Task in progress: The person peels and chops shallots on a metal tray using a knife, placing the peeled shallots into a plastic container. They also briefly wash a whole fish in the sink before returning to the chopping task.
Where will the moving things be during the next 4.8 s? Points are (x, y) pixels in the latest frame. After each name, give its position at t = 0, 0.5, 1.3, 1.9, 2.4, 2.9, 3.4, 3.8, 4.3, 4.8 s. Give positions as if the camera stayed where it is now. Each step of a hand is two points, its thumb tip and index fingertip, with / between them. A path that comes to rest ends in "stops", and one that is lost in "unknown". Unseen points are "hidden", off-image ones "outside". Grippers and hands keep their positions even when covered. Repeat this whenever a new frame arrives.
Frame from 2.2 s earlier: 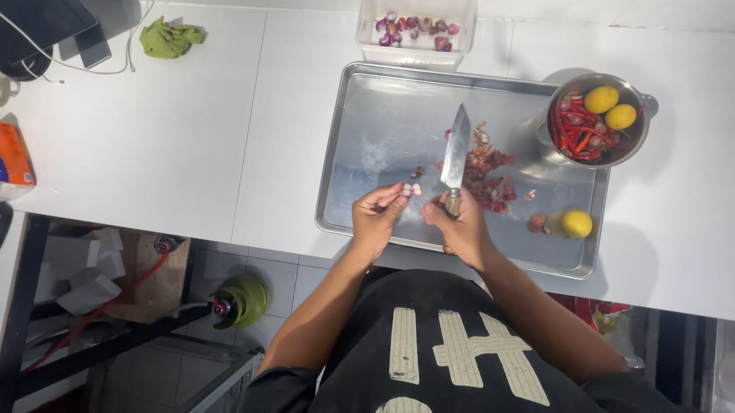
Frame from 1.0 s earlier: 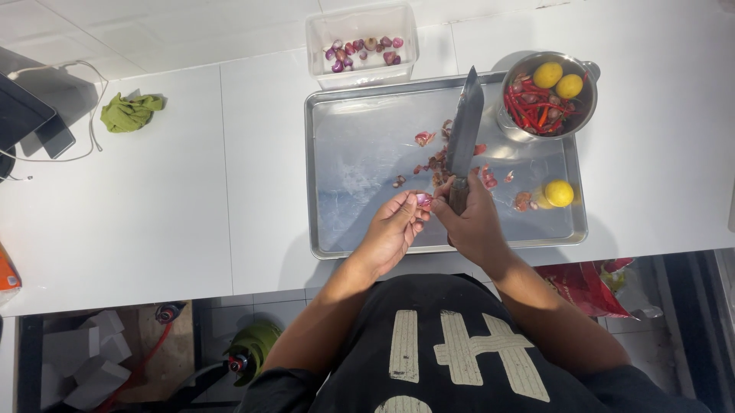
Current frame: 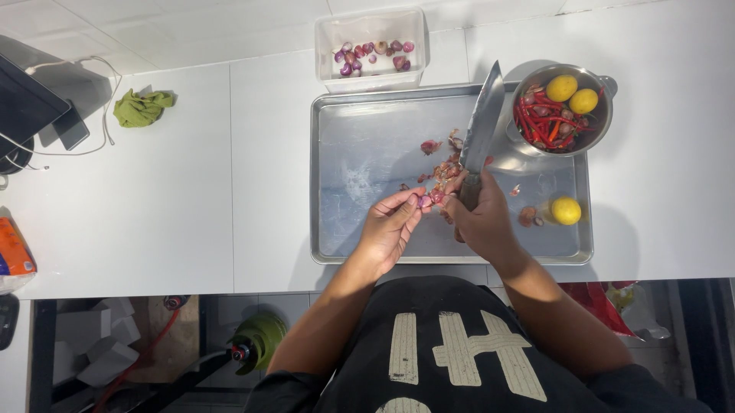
kitchen knife with wooden handle: (475, 149) (483, 153) (488, 148) (541, 204) (650, 219) (634, 212) (426, 227) (435, 206) (414, 220) (411, 220)
small purple shallot: (424, 202) (431, 204) (382, 160) hidden hidden hidden hidden hidden hidden hidden
small purple shallot: hidden hidden hidden hidden hidden hidden (328, 186) (381, 210) (391, 209) (392, 205)
left hand: (414, 196)/(422, 191) (423, 203)/(422, 195) (374, 155)/(380, 150) (380, 53)/(372, 33) (519, 101)/(520, 105) (549, 98)/(546, 91) (338, 188)/(330, 178) (390, 215)/(384, 203) (396, 209)/(392, 203) (395, 209)/(393, 204)
right hand: (449, 200)/(453, 191) (447, 196)/(456, 191) (459, 196)/(473, 186) (514, 236)/(524, 233) (603, 237)/(614, 242) (593, 236)/(603, 241) (439, 241)/(447, 242) (447, 229)/(452, 221) (430, 246)/(422, 222) (427, 244)/(417, 221)

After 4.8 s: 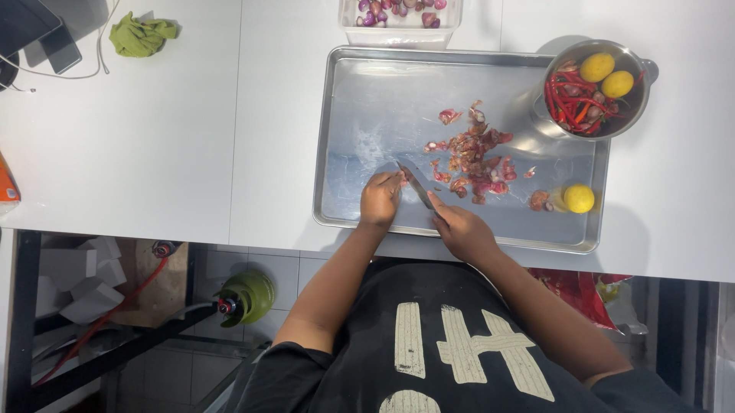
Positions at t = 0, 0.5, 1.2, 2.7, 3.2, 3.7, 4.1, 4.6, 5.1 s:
kitchen knife with wooden handle: (423, 194) (407, 186) (427, 166) (497, 111) (504, 102) (502, 100) (521, 104) (518, 104) (533, 109)
small purple shallot: (404, 177) (402, 177) (391, 166) (431, 168) (423, 173) (429, 178) (437, 172) (437, 174) (400, 145)
left hand: (407, 180)/(405, 175) (407, 180)/(404, 175) (390, 170)/(386, 160) (423, 165)/(434, 149) (439, 192)/(426, 159) (447, 194)/(436, 164) (441, 182)/(437, 155) (442, 184)/(438, 161) (403, 142)/(404, 134)
right hand: (436, 220)/(428, 195) (422, 208)/(415, 184) (434, 192)/(433, 157) (447, 168)/(445, 176) (453, 172)/(454, 169) (449, 172)/(452, 173) (460, 163)/(461, 168) (459, 168)/(464, 171) (476, 163)/(481, 164)

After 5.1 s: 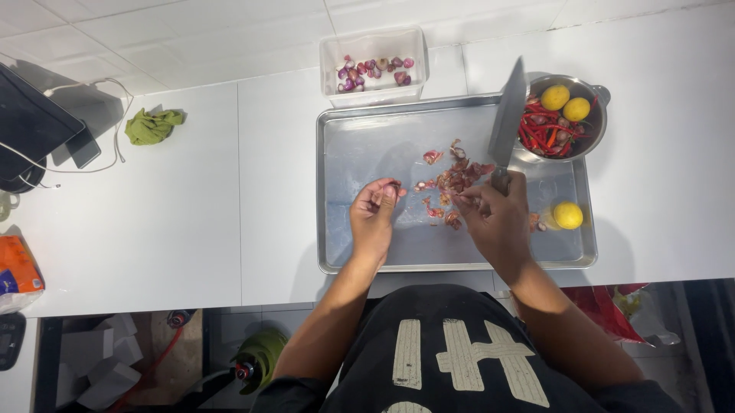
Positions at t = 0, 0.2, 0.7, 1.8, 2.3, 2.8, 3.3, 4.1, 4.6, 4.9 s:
kitchen knife with wooden handle: (502, 145) (481, 169) (658, 211) (690, 261) (469, 223) (435, 225) (432, 227) (426, 218) stops
small purple shallot: (390, 190) (376, 141) hidden hidden hidden hidden hidden hidden hidden hidden
small purple shallot: hidden hidden hidden hidden (408, 207) (410, 207) (408, 205) (408, 205) (406, 204) (392, 199)
left hand: (393, 187)/(393, 180) (387, 140)/(380, 136) (441, 73)/(436, 51) (552, 138)/(547, 130) (410, 205)/(406, 200) (410, 210)/(412, 204) (409, 209)/(410, 203) (405, 210)/(410, 205) (409, 206)/(406, 200) (396, 197)/(394, 195)
right hand: (461, 197)/(466, 198) (454, 205)/(463, 199) (587, 234)/(595, 222) (631, 280)/(637, 270) (467, 253)/(492, 218) (449, 252)/(443, 226) (450, 254)/(440, 228) (446, 243)/(431, 218) stops

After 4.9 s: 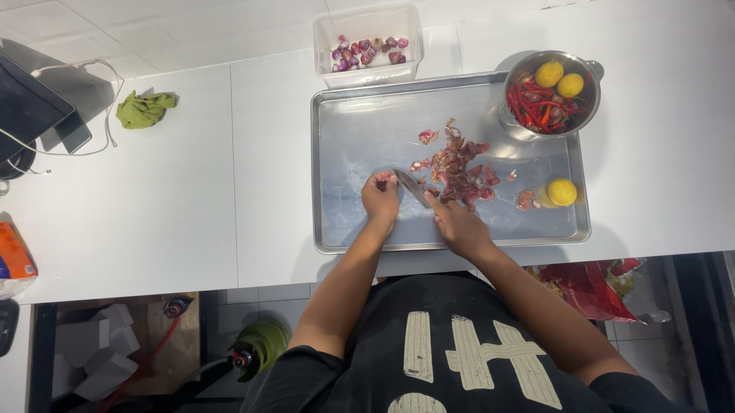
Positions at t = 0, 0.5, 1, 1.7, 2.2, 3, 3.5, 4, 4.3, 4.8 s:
kitchen knife with wooden handle: (421, 198) (458, 149) (468, 141) (474, 135) (483, 138) (457, 135) (477, 137) (487, 148) (613, 163) (723, 195)
small purple shallot: (389, 179) (417, 191) (421, 186) (422, 188) (425, 187) (417, 190) (411, 185) (355, 107) hidden hidden
left hand: (393, 178)/(391, 175) (417, 198)/(412, 182) (419, 190)/(423, 179) (418, 190)/(417, 171) (418, 187)/(424, 176) (425, 195)/(416, 178) (407, 183)/(412, 178) (369, 105)/(362, 97) (385, 65)/(375, 40) (549, 122)/(551, 111)
right hand: (439, 219)/(428, 195) (423, 195)/(428, 179) (430, 182)/(433, 192) (432, 188)/(436, 185) (442, 183)/(440, 188) (422, 186)/(427, 182) (443, 174)/(441, 184) (456, 185)/(467, 170) (561, 196)/(569, 178) (654, 214)/(665, 200)

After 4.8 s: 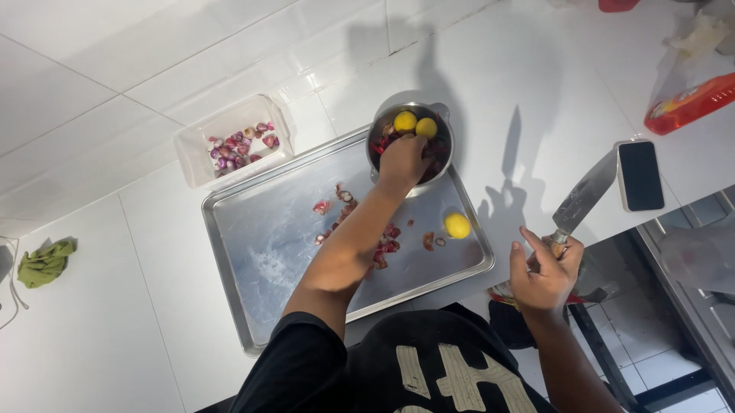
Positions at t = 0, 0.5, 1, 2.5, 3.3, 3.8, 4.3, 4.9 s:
kitchen knife with wooden handle: (570, 215) (436, 223) (337, 271) (311, 283) (306, 278) (307, 275) (291, 282) (276, 296)
small purple shallot: hidden (308, 197) (293, 271) (289, 274) (290, 272) (286, 268) (293, 285) (285, 306)
left hand: (424, 162)/(424, 150) (320, 194)/(316, 183) (298, 271)/(296, 265) (295, 273)/(294, 270) (294, 272)/(295, 271) (286, 265)/(283, 262) (293, 292)/(287, 278) (296, 306)/(287, 289)
right hand: (523, 243)/(525, 230) (439, 264)/(432, 234) (364, 292)/(346, 266) (342, 296)/(316, 279) (332, 295)/(311, 277) (332, 293)/(312, 272) (296, 299)/(293, 282) (286, 314)/(288, 309)

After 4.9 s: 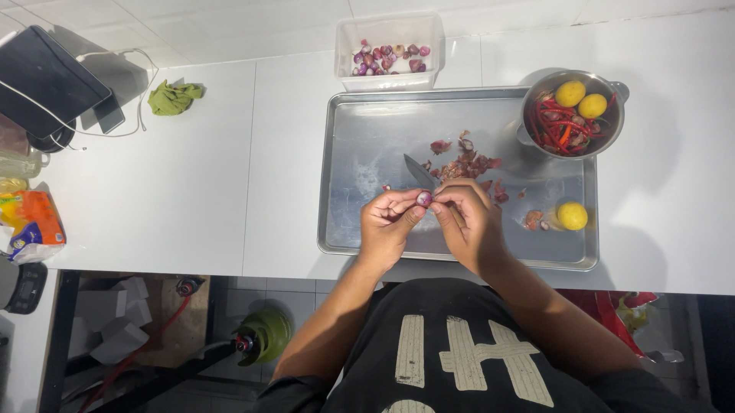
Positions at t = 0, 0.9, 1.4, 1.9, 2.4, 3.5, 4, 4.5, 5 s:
kitchen knife with wooden handle: (431, 182) (429, 184) (429, 180) (432, 181) (442, 191) (691, 228) (636, 234) (444, 212) (428, 213)
small purple shallot: (424, 200) (430, 203) (434, 205) (400, 149) hidden hidden hidden hidden hidden
small purple shallot: hidden hidden hidden hidden hidden hidden (523, 112) (386, 191) (405, 197)
left hand: (427, 207)/(420, 190) (438, 213)/(427, 189) (449, 228)/(435, 193) (411, 152)/(395, 139) (397, 66)/(377, 34) (544, 150)/(546, 147) (528, 118)/(531, 121) (391, 193)/(389, 182) (408, 197)/(409, 189)
right hand: (433, 203)/(435, 199) (445, 211)/(442, 217) (444, 204)/(441, 197) (442, 203)/(433, 199) (465, 223)/(466, 199) (674, 270)/(674, 263) (624, 275)/(622, 253) (453, 242)/(462, 229) (433, 247)/(442, 233)

